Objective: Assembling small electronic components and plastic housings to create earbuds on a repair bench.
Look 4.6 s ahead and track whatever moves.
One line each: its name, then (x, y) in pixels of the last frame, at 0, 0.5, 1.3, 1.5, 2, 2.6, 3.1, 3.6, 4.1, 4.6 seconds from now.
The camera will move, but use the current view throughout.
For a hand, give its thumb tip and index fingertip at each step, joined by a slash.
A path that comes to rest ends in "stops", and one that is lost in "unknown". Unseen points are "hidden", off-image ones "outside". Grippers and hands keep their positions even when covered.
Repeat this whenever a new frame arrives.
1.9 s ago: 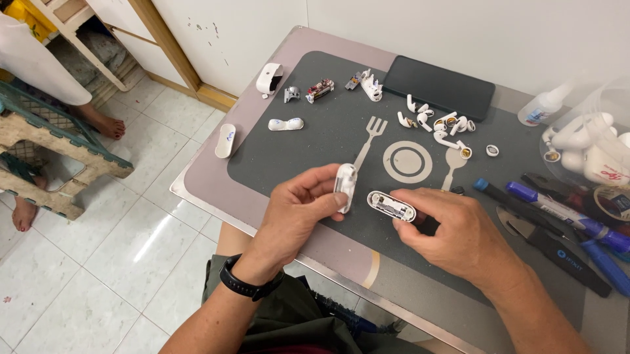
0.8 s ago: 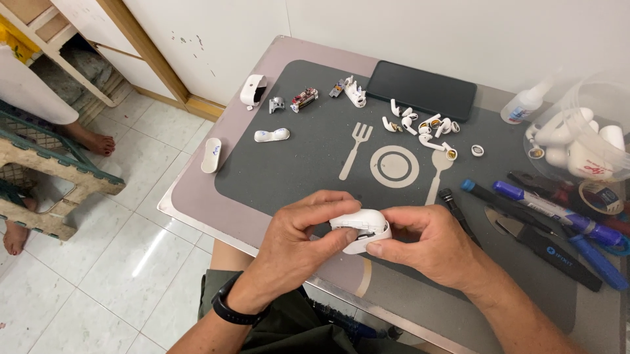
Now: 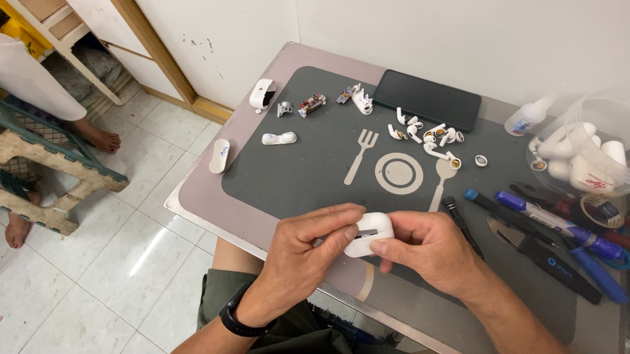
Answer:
white earbud case body shell: (369, 243) (366, 239) (370, 241) (366, 237) (362, 243) (355, 249) (356, 248) (356, 247) (360, 244) (370, 223)
white earbud case lid with inner tray: (372, 223) (369, 218) (373, 220) (366, 219) (362, 224) (357, 232) (356, 232) (356, 231) (356, 224) (367, 206)
left hand: (354, 229)/(365, 214) (353, 223)/(358, 211) (357, 224)/(362, 212) (367, 254)/(363, 212) (357, 264)/(361, 216) (358, 267)/(360, 224) (353, 257)/(359, 219) (353, 251)/(355, 222) (375, 267)/(367, 218) (362, 226)/(370, 195)
right hand: (372, 244)/(365, 241) (372, 240)/(362, 235) (371, 246)/(366, 242) (373, 243)/(362, 239) (368, 248)/(365, 250) (362, 257)/(351, 215) (364, 250)/(366, 215) (362, 242)/(371, 228) (366, 266)/(360, 207) (377, 232)/(367, 230)

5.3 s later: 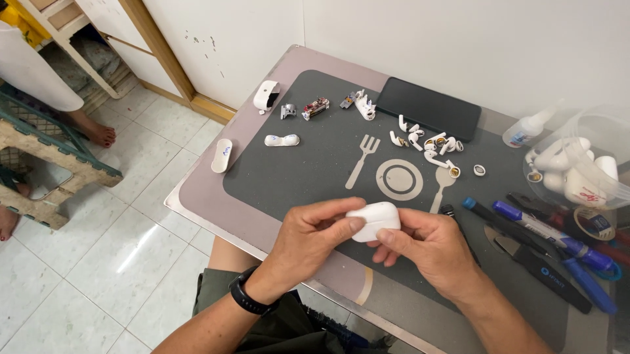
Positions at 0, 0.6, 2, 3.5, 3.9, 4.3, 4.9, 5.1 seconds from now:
white earbud case body shell: (375, 229) (368, 237) (364, 271) (616, 165) (603, 163) stops
white earbud case lid with inner tray: (373, 211) (362, 215) (362, 255) (617, 153) (608, 150) stops
white oval lid shell with blue marking: (222, 155) (222, 155) (222, 155) (222, 155) (222, 155) (222, 155) (218, 155) (249, 168)
left hand: (358, 220)/(364, 202) (341, 205)/(354, 201) (359, 288)/(354, 240) (361, 245)/(371, 245) (358, 240)/(365, 238) (335, 233)/(341, 246) (229, 172)/(218, 142) (244, 181)/(252, 158)
right hand: (379, 235)/(369, 229) (375, 250)/(369, 221) (365, 287)/(386, 259) (627, 173)/outside (616, 258)/(611, 249) (370, 223)/(362, 210) (343, 239)/(337, 237) (346, 238)/(338, 236)

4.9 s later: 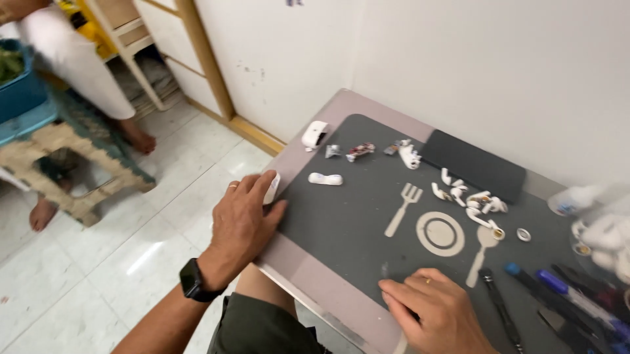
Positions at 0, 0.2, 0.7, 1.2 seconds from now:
white oval lid shell with blue marking: (272, 188) (300, 204) (302, 215) hidden
left hand: (281, 206)/(274, 177) (294, 216)/(305, 196) (354, 165)/(358, 142) (415, 166)/(420, 145)

